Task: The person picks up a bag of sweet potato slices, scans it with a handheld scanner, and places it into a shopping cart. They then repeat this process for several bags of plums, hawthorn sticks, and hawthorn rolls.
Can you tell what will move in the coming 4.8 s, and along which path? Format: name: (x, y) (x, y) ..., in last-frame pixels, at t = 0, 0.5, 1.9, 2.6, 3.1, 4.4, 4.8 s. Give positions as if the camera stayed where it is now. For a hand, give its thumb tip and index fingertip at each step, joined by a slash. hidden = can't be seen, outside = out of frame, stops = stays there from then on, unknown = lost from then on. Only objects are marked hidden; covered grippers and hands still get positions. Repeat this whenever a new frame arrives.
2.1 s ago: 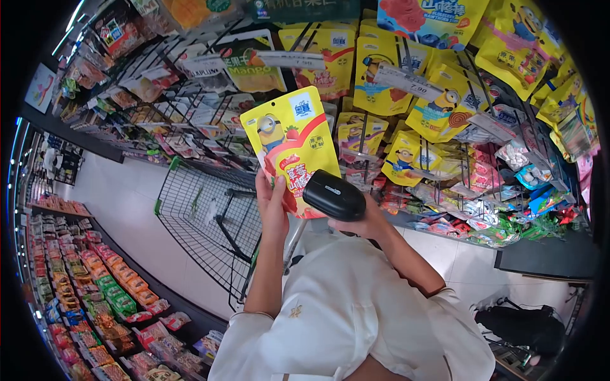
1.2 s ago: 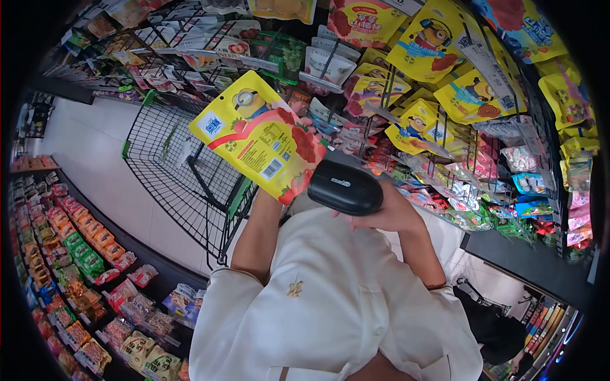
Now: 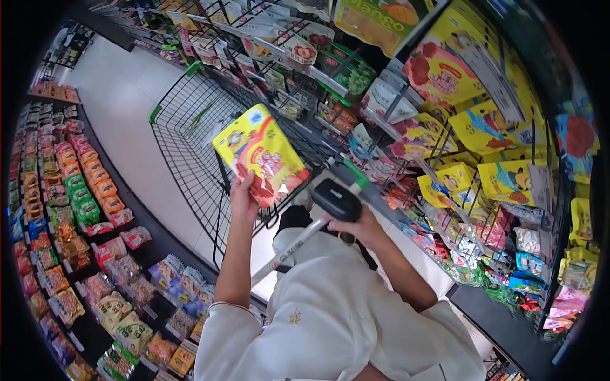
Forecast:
black handheld barcode scanner: (336, 200) (328, 199) (335, 244) (367, 246) (438, 228) (330, 241) (293, 232)
yellow and red strawberry hawthorn pouch: (261, 157) (258, 148) (269, 145) stops
yellow and red strawberry hawthorn pouch: (446, 65) (446, 65) (460, 67) (468, 87) (458, 130) (245, 198) (227, 182)
left hand: (250, 173)/(251, 167) (254, 148)/(253, 148) (433, 84)/(415, 63) (436, 86)/(431, 82) (417, 107)/(414, 100) (260, 185)/(290, 163) (236, 175)/(251, 171)
right hand: (331, 225)/(330, 215) (317, 217)/(320, 204) (342, 261)/(340, 245) (368, 266)/(369, 251) (421, 252)/(434, 221) (333, 270)/(327, 253) (301, 261)/(296, 239)

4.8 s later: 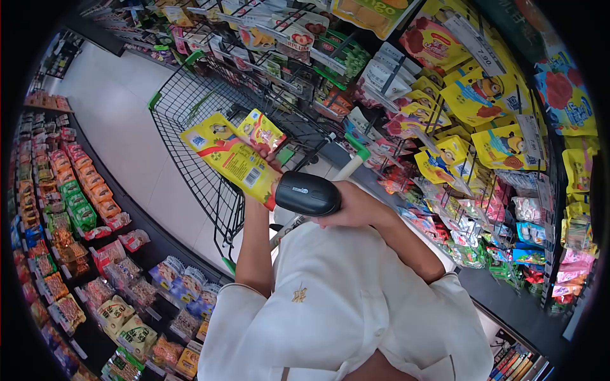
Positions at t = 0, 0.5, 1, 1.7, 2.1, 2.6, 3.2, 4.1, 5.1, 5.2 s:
black handheld barcode scanner: (307, 194) (307, 177) (308, 175) (310, 181) (317, 201) (385, 208) (481, 215) (439, 239) (325, 204) (321, 205)
yellow and red strawberry hawthorn pouch: (234, 159) (231, 148) (247, 140) (244, 150) stops
yellow hawthorn stick pouch with headphone Minion: (481, 95) (481, 95) (481, 95) (481, 95) (481, 95) (485, 98) (486, 144) (394, 194) (236, 169) (237, 173)
left hand: (242, 152)/(257, 147) (231, 151)/(230, 151) (248, 154)/(244, 154) (316, 98)/(309, 107) (475, 105)/(473, 85) (479, 92)/(477, 90) (481, 126)/(476, 133) (411, 172)/(416, 180) (219, 173)/(223, 175) (222, 176)/(225, 179)
right hand: (317, 223)/(309, 202) (308, 196)/(307, 191) (310, 189)/(310, 186) (317, 201)/(322, 204) (327, 220)/(328, 216) (386, 229)/(384, 215) (468, 232)/(488, 199) (439, 263)/(434, 254) (327, 228)/(327, 213) (320, 227)/(323, 211)

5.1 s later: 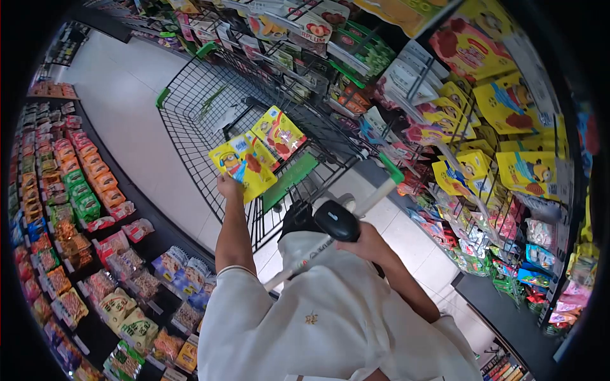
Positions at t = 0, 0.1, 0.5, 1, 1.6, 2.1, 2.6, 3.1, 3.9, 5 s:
black handheld barcode scanner: (336, 220) (332, 220) (333, 219) (329, 219) (314, 226) (367, 243) (403, 248) (413, 250) (513, 235) (380, 227)
yellow hawthorn stick pouch with headphone Minion: (242, 168) (243, 170) (248, 158) (267, 149) (266, 136) stops
yellow hawthorn stick pouch with headphone Minion: (512, 103) (512, 103) (512, 103) (512, 103) (512, 103) (512, 103) (517, 101) (525, 116) (537, 218) (265, 222)
left hand: (225, 171)/(229, 174) (227, 174)/(231, 176) (235, 165)/(239, 167) (271, 166)/(266, 165) (315, 138)/(311, 150) (518, 171)/(518, 148) (505, 108)/(498, 91) (504, 106)/(498, 97) (516, 184)/(510, 175) (288, 174)/(300, 183)
right hand: (337, 247)/(338, 229) (330, 245)/(334, 226) (327, 240)/(331, 229) (324, 241)/(328, 229) (318, 248)/(319, 233) (370, 262)/(369, 248) (403, 269)/(401, 254) (412, 269)/(411, 255) (498, 258)/(506, 236) (383, 259)/(376, 240)

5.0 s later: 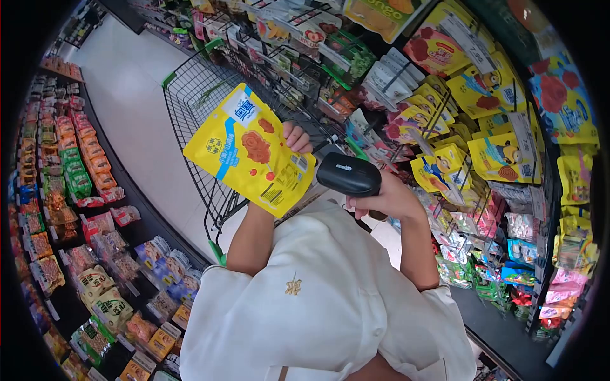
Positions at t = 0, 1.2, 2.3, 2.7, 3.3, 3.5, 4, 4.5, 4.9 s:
black handheld barcode scanner: (349, 176) (298, 160) (391, 200) (494, 220) (491, 236) (484, 245) (409, 231) (326, 175) (304, 148)
yellow hawthorn stick pouch with headphone Minion: (251, 152) (227, 152) hidden hidden (229, 148) stops
yellow hawthorn roll pouch with spiral picture: (503, 157) (503, 157) (503, 157) (509, 161) (508, 219) (495, 219) (372, 149) (229, 166) (227, 136)
left hand: (274, 130)/(283, 138) (222, 158)/(222, 161) (477, 150)/(478, 140) (500, 148)/(499, 150) (504, 190)/(500, 190) (486, 191)/(482, 190) (378, 126)/(387, 133) (238, 140)/(249, 142) (209, 142)/(214, 139)
right hand: (352, 207)/(346, 190) (297, 172)/(294, 166) (386, 223)/(389, 208) (482, 225)/(496, 217) (478, 241)/(490, 229) (471, 251)/(481, 237) (405, 256)/(409, 226) (334, 206)/(329, 193) (306, 171)/(306, 163)

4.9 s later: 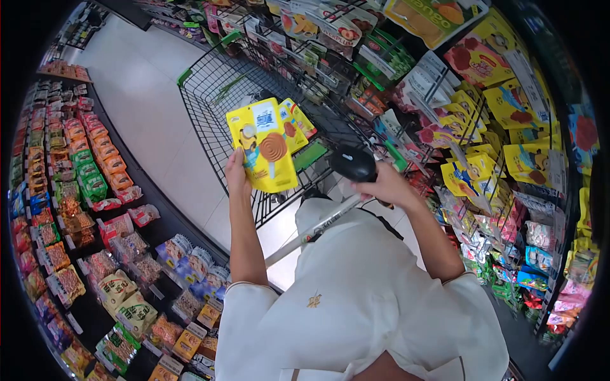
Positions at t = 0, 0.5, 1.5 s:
black handheld barcode scanner: (353, 164) (361, 165) (358, 192)
yellow hawthorn roll pouch with spiral picture: (262, 145) (278, 119) (370, 136)
left hand: (241, 150)/(246, 145) (268, 126)/(272, 128) (421, 136)/(416, 136)
right hand: (355, 188)/(354, 179) (359, 181)/(356, 175) (364, 211)/(364, 200)

